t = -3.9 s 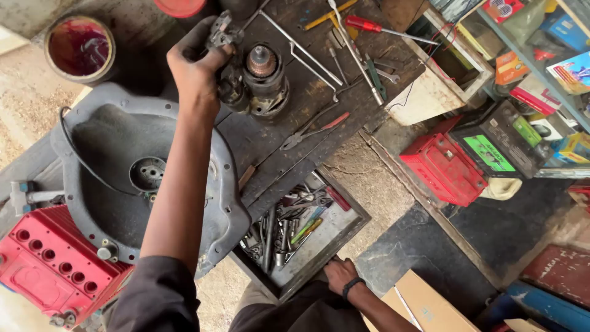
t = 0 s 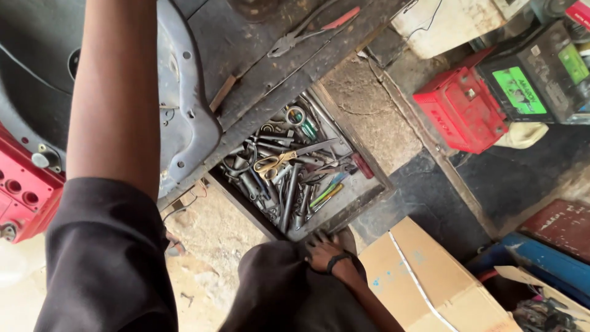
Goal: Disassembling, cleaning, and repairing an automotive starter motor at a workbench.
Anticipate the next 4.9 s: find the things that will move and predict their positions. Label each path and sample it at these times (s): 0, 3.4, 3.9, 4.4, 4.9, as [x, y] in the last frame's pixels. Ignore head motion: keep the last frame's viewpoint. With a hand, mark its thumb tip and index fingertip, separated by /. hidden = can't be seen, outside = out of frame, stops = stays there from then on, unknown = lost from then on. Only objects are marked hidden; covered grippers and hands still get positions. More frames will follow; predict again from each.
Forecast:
black-handled needle-nose pliers: hidden [376, 168] [394, 281] [352, 144] outside
wooden tool drawer: [300, 175] [307, 124] stops
right hand: [306, 260]/[306, 244] [376, 179]/[368, 159] [399, 276]/[382, 270] unknown

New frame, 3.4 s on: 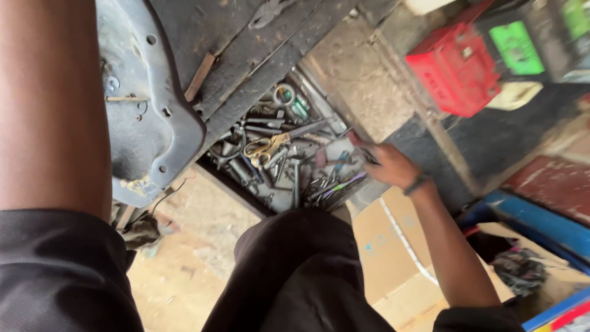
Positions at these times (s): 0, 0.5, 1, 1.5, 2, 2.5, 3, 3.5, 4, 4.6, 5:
black-handled needle-nose pliers: [367, 154] [381, 269] [344, 153] hidden hidden hidden hidden outside outside outside outside
right hand: [366, 167]/[358, 145] [387, 266]/[370, 258] unknown

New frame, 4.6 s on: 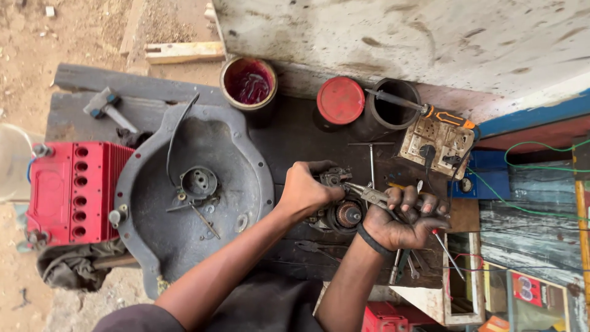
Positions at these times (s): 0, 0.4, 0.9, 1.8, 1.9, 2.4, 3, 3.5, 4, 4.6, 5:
metal starter brush holder: [335, 178] [336, 183] [335, 182] [339, 181] [340, 179] [335, 186] [333, 182] [341, 186] [343, 191] [347, 203] [347, 201]
black-handled needle-nose pliers: [378, 197] [378, 199] [375, 200] [379, 194] [380, 195] [377, 201] [347, 231] [405, 278] [391, 266] [388, 254] [384, 242]
left hand: [338, 190]/[333, 168] [338, 193]/[334, 169] [338, 193]/[339, 174] [339, 189]/[340, 176] [339, 188]/[341, 177] [338, 185]/[341, 179] [334, 182]/[339, 179] [333, 194]/[341, 176] [343, 205]/[348, 172] [343, 221]/[356, 182] [346, 221]/[355, 182]
right hand: [440, 224]/[437, 212] [438, 213]/[440, 205] [458, 230]/[445, 219] [467, 215]/[453, 209] [466, 219]/[453, 211] [460, 228]/[445, 229] [413, 290]/[407, 288] outside [472, 321]/[457, 277] [448, 309]/[451, 282] [424, 307]/[438, 276]

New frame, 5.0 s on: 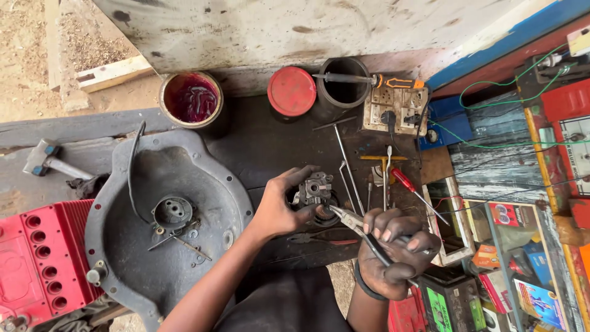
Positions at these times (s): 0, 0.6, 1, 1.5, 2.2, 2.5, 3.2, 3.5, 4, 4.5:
metal starter brush holder: [315, 190] [314, 188] [317, 188] [314, 187] [314, 186] [317, 182] [313, 182] [316, 181] [324, 188] [329, 188]
black-handled needle-nose pliers: [357, 224] [361, 222] [354, 219] [349, 212] [350, 209] [362, 218] [341, 201] [360, 225] hidden hidden
left hand: [318, 210]/[318, 169] [317, 207]/[318, 168] [321, 203]/[323, 167] [319, 186]/[320, 171] [319, 184]/[318, 167] [320, 184]/[321, 167] [319, 182]/[320, 167] [320, 180]/[321, 165] [322, 177]/[326, 166] [323, 176]/[327, 165]
right hand: [405, 277]/[413, 243] [423, 266]/[422, 239] [405, 258]/[406, 235] [390, 255]/[396, 234] [386, 232]/[400, 219] [406, 261]/[416, 238] [379, 229]/[384, 210] [394, 245]/[394, 230] [323, 202]/[336, 181] [331, 193]/[341, 181]

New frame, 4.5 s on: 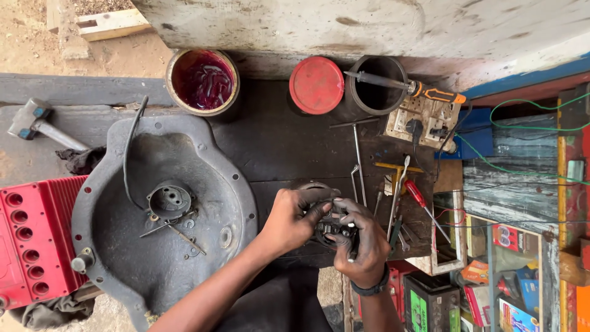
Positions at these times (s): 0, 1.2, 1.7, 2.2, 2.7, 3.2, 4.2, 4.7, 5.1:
metal starter brush holder: [332, 219] [333, 210] [328, 208] [324, 206] [313, 199] [310, 201] [318, 196] [321, 203] [329, 217]
black-handled needle-nose pliers: hidden hidden hidden [352, 266] [348, 304] [333, 257] [352, 265] [356, 284] [360, 293]
left hand: [328, 205]/[334, 192] [325, 204]/[332, 190] [323, 201]/[330, 187] [319, 205]/[324, 192] [311, 193]/[316, 183] [309, 192]/[317, 187] [313, 191]/[316, 178] [315, 205]/[325, 181] [327, 243]/[340, 203]
right hand: [333, 225]/[346, 216] [329, 228]/[350, 209] [329, 230]/[352, 213] [339, 252]/[345, 240] [370, 320]/[378, 312] [346, 287]/[355, 297] [370, 297]/[387, 308] [370, 291]/[386, 283] [368, 290]/[381, 277]

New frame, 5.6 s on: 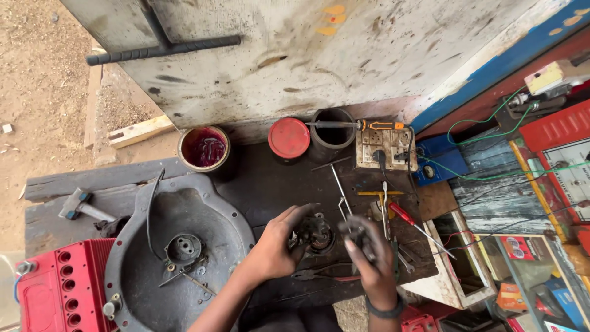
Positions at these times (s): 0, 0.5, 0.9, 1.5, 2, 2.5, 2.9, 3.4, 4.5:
metal starter brush holder: [309, 230] [309, 218] [311, 210] [312, 218] [308, 211] [307, 209] [307, 216] [307, 205] [314, 221]
left hand: [306, 247]/[316, 206] [301, 239]/[298, 204] [302, 237]/[304, 211] [301, 245]/[310, 222] [304, 238]/[311, 215] [311, 240]/[309, 222] [310, 238]/[310, 228] [308, 227]/[308, 215] [309, 241]/[304, 226]
right hand: [349, 243]/[349, 219] [317, 217]/[319, 199] [315, 209]/[322, 191] [318, 209]/[334, 183] [313, 217]/[310, 199] [307, 210]/[306, 197] [308, 203]/[305, 196] [310, 209]/[302, 188] [326, 222]/[325, 214]

